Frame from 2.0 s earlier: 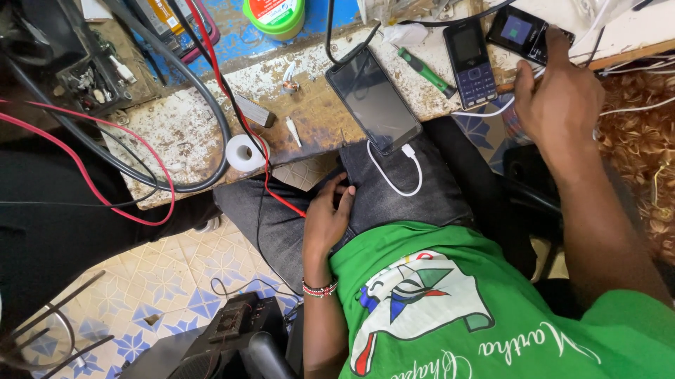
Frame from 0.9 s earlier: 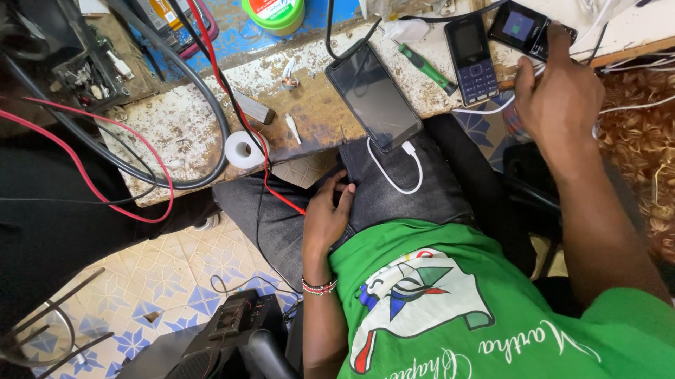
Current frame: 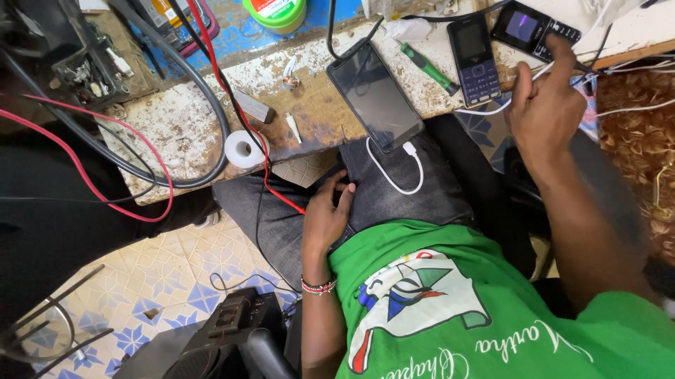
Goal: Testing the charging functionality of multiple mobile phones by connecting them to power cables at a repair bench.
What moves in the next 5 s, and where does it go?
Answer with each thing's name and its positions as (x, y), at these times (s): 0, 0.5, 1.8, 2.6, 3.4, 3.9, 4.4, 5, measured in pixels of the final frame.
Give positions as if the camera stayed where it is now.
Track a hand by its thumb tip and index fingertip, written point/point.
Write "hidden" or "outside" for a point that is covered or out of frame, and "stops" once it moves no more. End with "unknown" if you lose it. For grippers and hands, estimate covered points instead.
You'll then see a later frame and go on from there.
right hand: (523, 63)/(553, 40) (505, 93)/(509, 76) (479, 158)/(498, 91) (478, 164)/(499, 94) (478, 163)/(501, 94) (478, 164)/(501, 93) (479, 164)/(501, 96) (483, 161)/(503, 97)

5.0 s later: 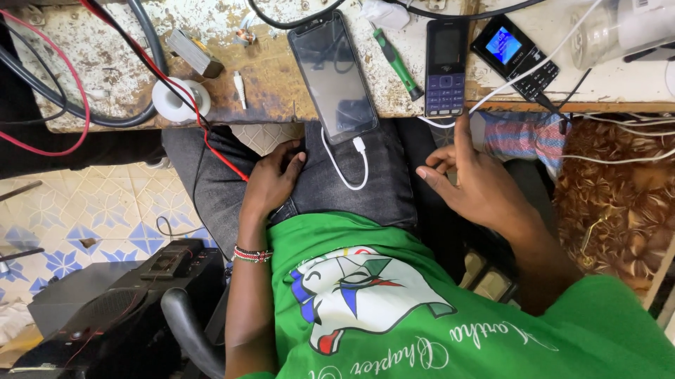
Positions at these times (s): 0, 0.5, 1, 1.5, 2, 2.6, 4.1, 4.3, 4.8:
black keypad phone with lit screen: (515, 57) (515, 57) (515, 57) (515, 60) (514, 71) (526, 113) (455, 142) stops
black charging cable: (550, 106) (546, 104) (548, 102) (546, 107) (541, 119) (557, 154) (475, 206) stops
left hand: (303, 155)/(300, 143) (305, 156)/(302, 144) (306, 156)/(303, 144) (306, 155)/(303, 144) (307, 157)/(303, 145) (482, 227)/(490, 204) (489, 156)/(511, 129) stops
right hand: (427, 174)/(465, 113) (549, 110)/(563, 100) (533, 102)/(550, 90) (532, 104)/(547, 94) (530, 124)/(544, 112) (550, 160)/(561, 153) (460, 195)/(470, 195) (460, 195)/(474, 198) (459, 195)/(475, 201)

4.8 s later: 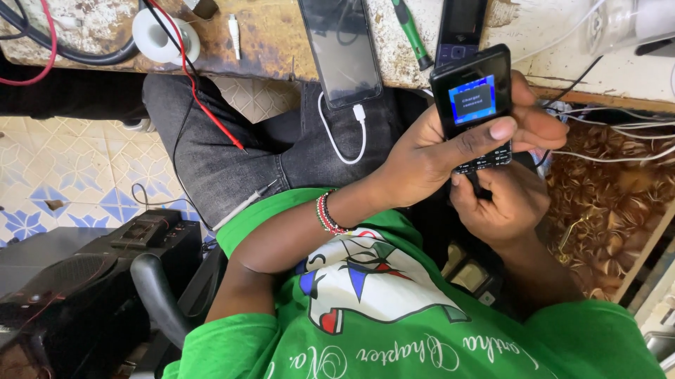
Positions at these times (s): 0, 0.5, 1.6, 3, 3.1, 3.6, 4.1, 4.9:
black keypad phone with lit screen: (474, 109) (476, 108) (478, 109) (480, 104) (481, 104) (481, 103) (469, 99) (471, 93)
black charging cable: (477, 185) (478, 185) (479, 186) (481, 180) (481, 180) (480, 178) (478, 174) (478, 168)
left hand: (506, 129)/(534, 101) (507, 129)/(537, 104) (508, 128)/(540, 103) (510, 125)/(541, 98) (510, 125)/(541, 98) (508, 125)/(542, 98) (503, 117)/(531, 89) (503, 112)/(532, 83)
right hand: (461, 176)/(475, 185) (462, 174)/(472, 184) (463, 173)/(473, 182) (463, 171)/(470, 187) (462, 171)/(470, 186) (463, 173)/(474, 187) (465, 171)/(474, 171) (469, 170)/(465, 183)

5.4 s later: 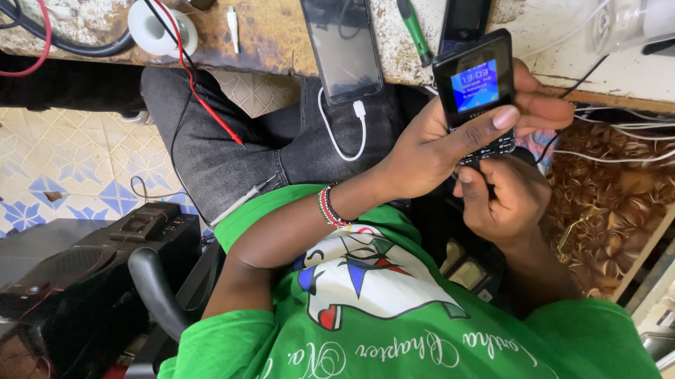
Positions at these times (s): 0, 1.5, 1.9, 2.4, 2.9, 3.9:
black keypad phone with lit screen: (476, 97) (569, 114) (557, 86) (570, 40) stops
black charging cable: (478, 171) (546, 158) (564, 132) (563, 96) stops
thin black cable: (585, 78) (585, 78) (585, 78) (585, 78) (585, 78) (459, 173)
left hand: (506, 117)/(540, 91) (557, 128)/(513, 139) (549, 149)/(548, 109) (414, 258)/(429, 245) (405, 173)/(421, 167) (388, 318)/(357, 313)
right hand: (468, 171)/(467, 183) (537, 162)/(541, 156) (558, 127)/(567, 133) (443, 125)/(445, 120) (426, 158)/(427, 133) (644, 52)/(662, 49)

